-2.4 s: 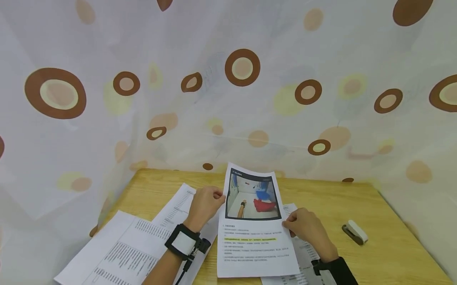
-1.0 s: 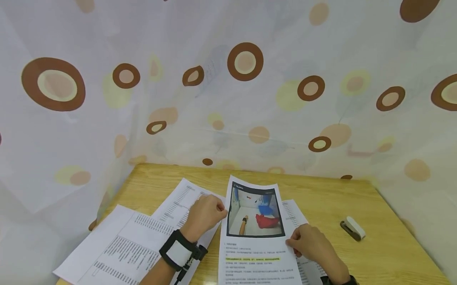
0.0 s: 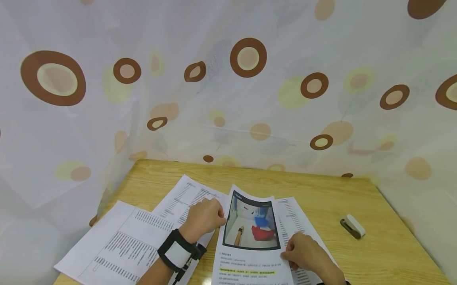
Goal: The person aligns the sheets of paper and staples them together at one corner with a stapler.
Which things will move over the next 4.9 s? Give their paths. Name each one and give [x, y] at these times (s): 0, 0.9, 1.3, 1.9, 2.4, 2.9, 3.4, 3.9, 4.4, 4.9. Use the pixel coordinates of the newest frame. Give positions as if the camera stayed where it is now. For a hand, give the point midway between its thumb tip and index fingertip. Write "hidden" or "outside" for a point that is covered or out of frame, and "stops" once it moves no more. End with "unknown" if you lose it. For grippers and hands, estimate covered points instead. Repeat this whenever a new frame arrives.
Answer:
paper sheet with color photo: [252, 249] [248, 256] stops
paper sheet with long printed table: [293, 230] [293, 230] [293, 230] [293, 230] [293, 230] [293, 230] [293, 230] [293, 230] [293, 230] [290, 243]
left hand: [228, 219] [226, 223] [225, 224] [223, 222] [238, 206] [241, 202] [240, 204] [243, 203] [245, 202] [249, 201]
right hand: [288, 253] [284, 260] [284, 262] [287, 261] [296, 247] [301, 239] [306, 234] [311, 231] [315, 233] unknown

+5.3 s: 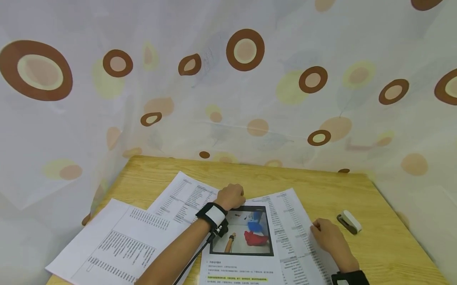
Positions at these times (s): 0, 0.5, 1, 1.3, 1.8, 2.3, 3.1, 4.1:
paper sheet with long printed table: [290, 241] [291, 233] [292, 227] [295, 222] [297, 211] [299, 204] [298, 175] [289, 161]
left hand: [246, 198] [253, 191] [253, 189] [257, 186] [263, 185] [265, 180] [259, 169] [257, 172]
right hand: [314, 224] [318, 214] [324, 206] [328, 203] [335, 199] [340, 196] [351, 194] [309, 199]

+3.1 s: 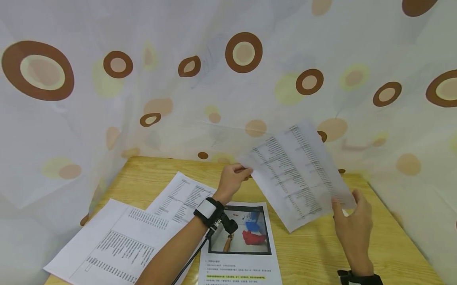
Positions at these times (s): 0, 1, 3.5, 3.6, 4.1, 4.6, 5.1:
paper sheet with long printed table: [296, 174] [286, 161] [279, 208] [277, 210] [270, 214] [263, 219] [255, 230]
left hand: [257, 169] [255, 172] [256, 180] [254, 182] [242, 191] [234, 205] [227, 218]
right hand: [346, 193] [306, 199] unknown

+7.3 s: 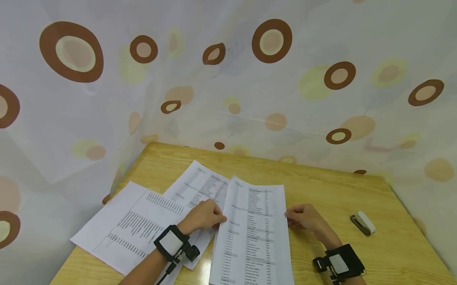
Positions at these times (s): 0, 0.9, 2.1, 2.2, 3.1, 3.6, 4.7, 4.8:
paper sheet with short printed list: [136, 226] [136, 226] [136, 226] [136, 226] [136, 226] [139, 232] [151, 224] [154, 222]
left hand: [230, 220] [226, 226] [210, 198] [202, 188] [183, 186] [173, 202] [180, 188] [181, 186]
right hand: [288, 211] [283, 210] [288, 214] [289, 213] [289, 215] [289, 214] [221, 215] [219, 217]

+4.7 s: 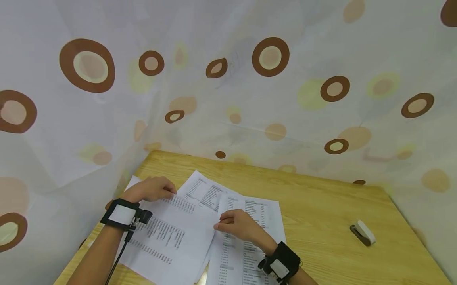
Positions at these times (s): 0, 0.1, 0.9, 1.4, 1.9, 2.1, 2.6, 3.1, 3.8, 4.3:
paper sheet with short printed list: [155, 228] [158, 226] [170, 210] [175, 208] [186, 207] [190, 208] [198, 209] [210, 201] [215, 190] [220, 187]
left hand: [182, 194] [183, 192] [184, 174] [190, 170] [206, 173] [212, 176] [221, 177] [227, 168] [223, 156] [223, 154]
right hand: [222, 222] [220, 223] [223, 227] [227, 228] [238, 223] [242, 217] [246, 217] [253, 220] [257, 224] [261, 212]

